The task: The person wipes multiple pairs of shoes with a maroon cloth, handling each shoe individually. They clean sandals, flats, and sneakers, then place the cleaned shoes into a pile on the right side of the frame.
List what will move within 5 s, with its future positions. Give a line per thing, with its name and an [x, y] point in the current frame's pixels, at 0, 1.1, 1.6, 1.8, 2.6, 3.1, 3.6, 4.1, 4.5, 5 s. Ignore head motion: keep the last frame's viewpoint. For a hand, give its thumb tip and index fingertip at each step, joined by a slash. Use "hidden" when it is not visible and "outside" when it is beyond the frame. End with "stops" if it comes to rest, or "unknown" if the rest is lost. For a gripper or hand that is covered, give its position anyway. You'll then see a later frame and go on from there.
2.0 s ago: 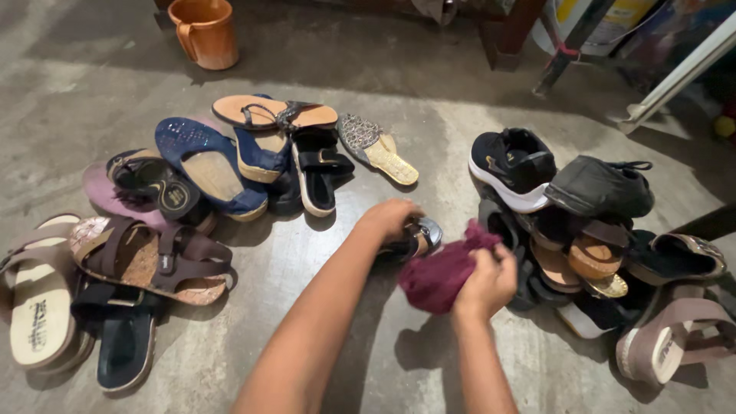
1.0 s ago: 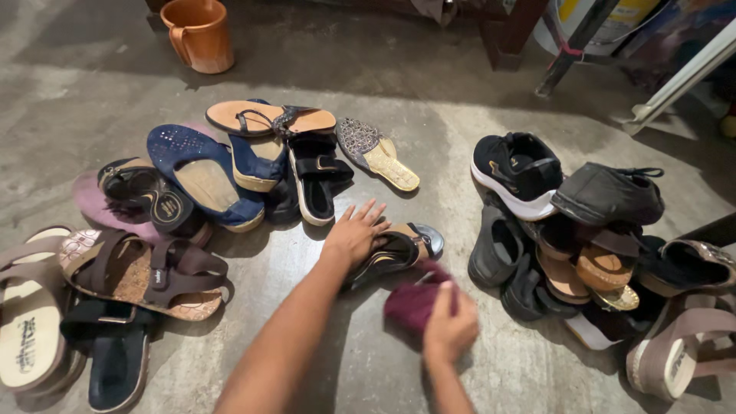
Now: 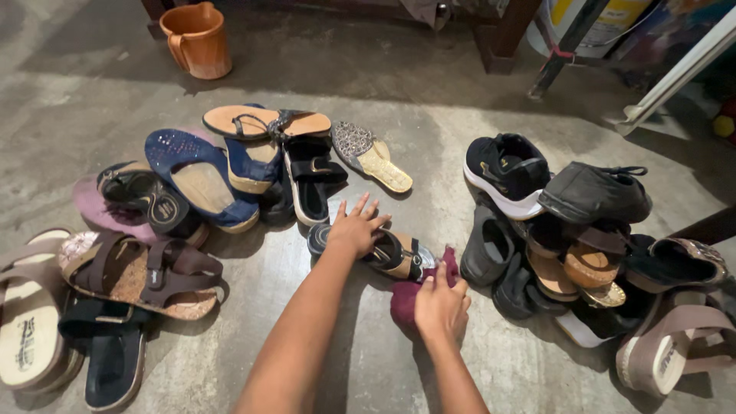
maroon cloth: [416, 297] [421, 244] [413, 286] [419, 285] [393, 265] [390, 278] [408, 323] [437, 327] stops
black and tan strappy sandal: [379, 250] [380, 195] [376, 217] [379, 223] [383, 212] [378, 211] [380, 245] [419, 170] outside [705, 230]
left hand: [379, 238]/[388, 215] [371, 224]/[358, 225] [370, 223]/[364, 188] [365, 222]/[368, 190] [376, 207]/[371, 197] [383, 215]/[372, 195] [375, 226]/[369, 201] [434, 166]/[434, 140] outside [557, 182]/[604, 158]
right hand: [424, 279]/[436, 257] [436, 216]/[460, 202] [372, 322]/[389, 239] [379, 276]/[395, 239] [371, 248]/[372, 228] [368, 242]/[369, 234] [422, 319]/[415, 300] [459, 280]/[504, 231] outside [638, 235]/[707, 220]

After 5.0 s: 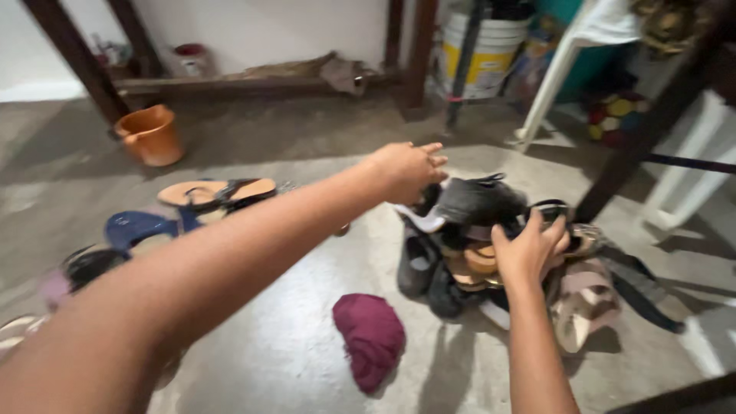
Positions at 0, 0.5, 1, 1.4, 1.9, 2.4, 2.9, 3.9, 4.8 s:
maroon cloth: [369, 338] [369, 338] [357, 344] [361, 357] [373, 344] [370, 299] [373, 298] [457, 286] [390, 334]
black and tan strappy sandal: [550, 219] [540, 236] stops
black buckled slide sandal: [252, 233] [252, 233] [252, 233] [259, 235] [296, 259] [338, 290] [341, 275] [354, 291] [344, 278]
left hand: [416, 201]/[444, 178] [215, 220]/[220, 207] [257, 266]/[263, 248] [268, 273]/[267, 264] [313, 295]/[310, 289] [335, 308]/[332, 303] [344, 278]/[346, 268] [371, 305]/[368, 283] [342, 297]/[346, 258]
right hand: [494, 230]/[534, 210] [317, 250]/[325, 213] [333, 297]/[344, 279] [340, 304]/[364, 291] [382, 287]/[390, 299] [388, 250]/[383, 261] [408, 231]/[393, 248] [468, 244]/[477, 251] [344, 329]/[351, 311]

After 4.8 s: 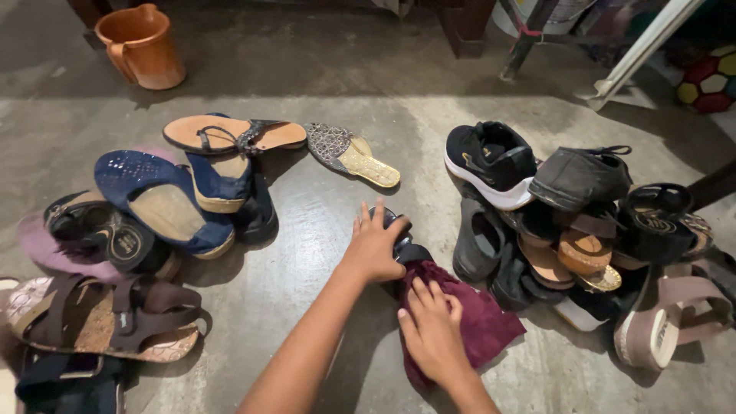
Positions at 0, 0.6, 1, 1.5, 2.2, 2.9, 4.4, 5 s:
maroon cloth: [460, 322] [449, 295] [453, 314] [434, 304] [441, 304] [434, 278] [440, 305] [451, 336]
black buckled slide sandal: [400, 247] [390, 237] [394, 239] [391, 229] [390, 219] [392, 204] [378, 266] [375, 278]
left hand: [397, 270]/[402, 222] [386, 254]/[388, 213] [379, 247]/[389, 208] [376, 242]/[393, 207] [381, 231]/[393, 197] [373, 220]/[394, 193] [352, 271]/[358, 243] [369, 255]/[364, 242]
right hand: [405, 314]/[412, 290] [398, 265]/[397, 262] [404, 307]/[404, 286] [380, 274]/[384, 250] [389, 288]/[394, 266] [380, 242]/[383, 232] [376, 265]/[383, 249] [386, 308]/[391, 289]

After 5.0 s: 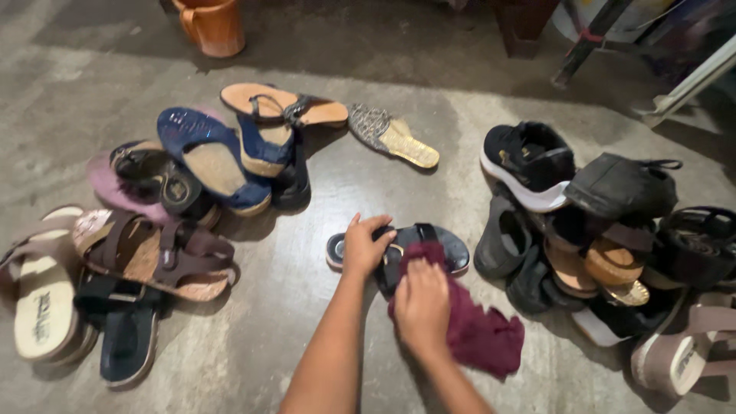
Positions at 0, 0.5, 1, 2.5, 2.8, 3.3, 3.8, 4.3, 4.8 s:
maroon cloth: [462, 313] [475, 304] [459, 260] [460, 300] [453, 305] [452, 303] [452, 308] [460, 315] [462, 322]
black buckled slide sandal: [397, 252] [395, 245] [386, 248] [380, 232] [377, 232] [374, 231] [377, 232] [381, 235] [386, 237]
left hand: [394, 230]/[391, 217] [389, 228]/[391, 219] [389, 226]/[391, 213] [395, 275]/[425, 226] [388, 273]/[404, 202] [388, 270]/[406, 210] [389, 270]/[405, 211] [388, 275]/[411, 220] [403, 271]/[405, 216]
right hand: [404, 277]/[412, 261] [472, 254]/[479, 246] [398, 226]/[400, 213] [439, 273]/[432, 254] [436, 288]/[425, 269] [427, 264]/[411, 252] [427, 268]/[399, 256] [444, 293]/[427, 268] [440, 278]/[445, 257]

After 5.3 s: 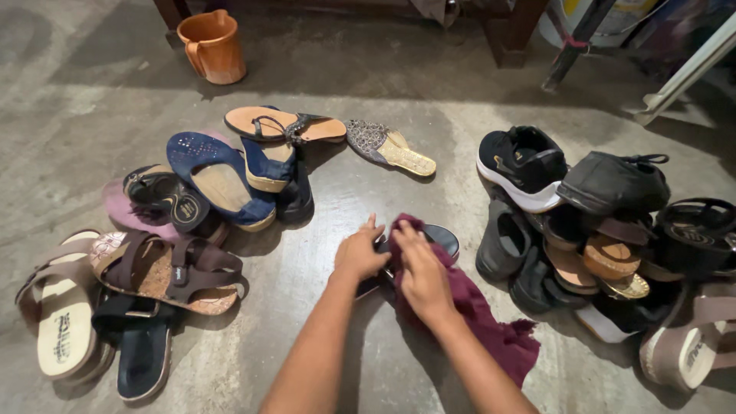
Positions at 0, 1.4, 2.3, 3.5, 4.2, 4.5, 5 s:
maroon cloth: [462, 305] [477, 329] [473, 300] [470, 337] [473, 347] [477, 341] [444, 284]
black buckled slide sandal: [403, 255] [437, 244] [430, 236] [429, 239] [429, 243] [419, 255] [413, 250]
left hand: [393, 258]/[381, 221] [431, 223]/[420, 192] [431, 224]/[439, 206] [431, 223]/[436, 209] [445, 227]/[437, 207] [426, 280]/[437, 243] [390, 260]/[380, 221]
right hand: [411, 264]/[397, 236] [399, 311]/[414, 290] [386, 253]/[406, 218] [379, 302]/[403, 264] [390, 329]/[411, 289] [445, 304]/[447, 297] [389, 241]/[400, 220]

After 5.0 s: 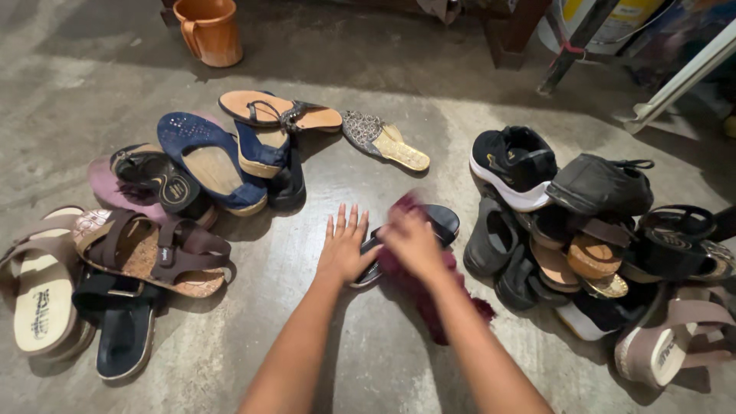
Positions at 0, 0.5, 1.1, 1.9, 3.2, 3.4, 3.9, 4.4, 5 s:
maroon cloth: [431, 276] [443, 314] [451, 234] [450, 354] [475, 355] [475, 355] [475, 355] [475, 355] [462, 357]
black buckled slide sandal: [403, 244] [408, 244] [398, 250] [408, 241] [627, 223] [652, 216] stops
navy blue sparkly wedge shoe: [212, 163] [212, 163] [212, 163] [212, 163] [212, 163] [212, 163] [212, 163] [250, 190] [429, 243]
left hand: [379, 250]/[372, 211] [385, 246]/[374, 214] [385, 250]/[377, 224] [379, 243]/[382, 228] [675, 248]/[688, 222] [588, 238]/[626, 210] [273, 192]/[242, 145] [312, 248]/[316, 238] [392, 280]/[400, 276]
right hand: [380, 231]/[391, 211] [386, 308]/[393, 295] [397, 230]/[411, 214] [425, 302]/[450, 291] [683, 243]/[720, 226] [631, 223]/[666, 206] [355, 276]/[362, 251] [360, 282]/[366, 257] [441, 345]/[471, 293]

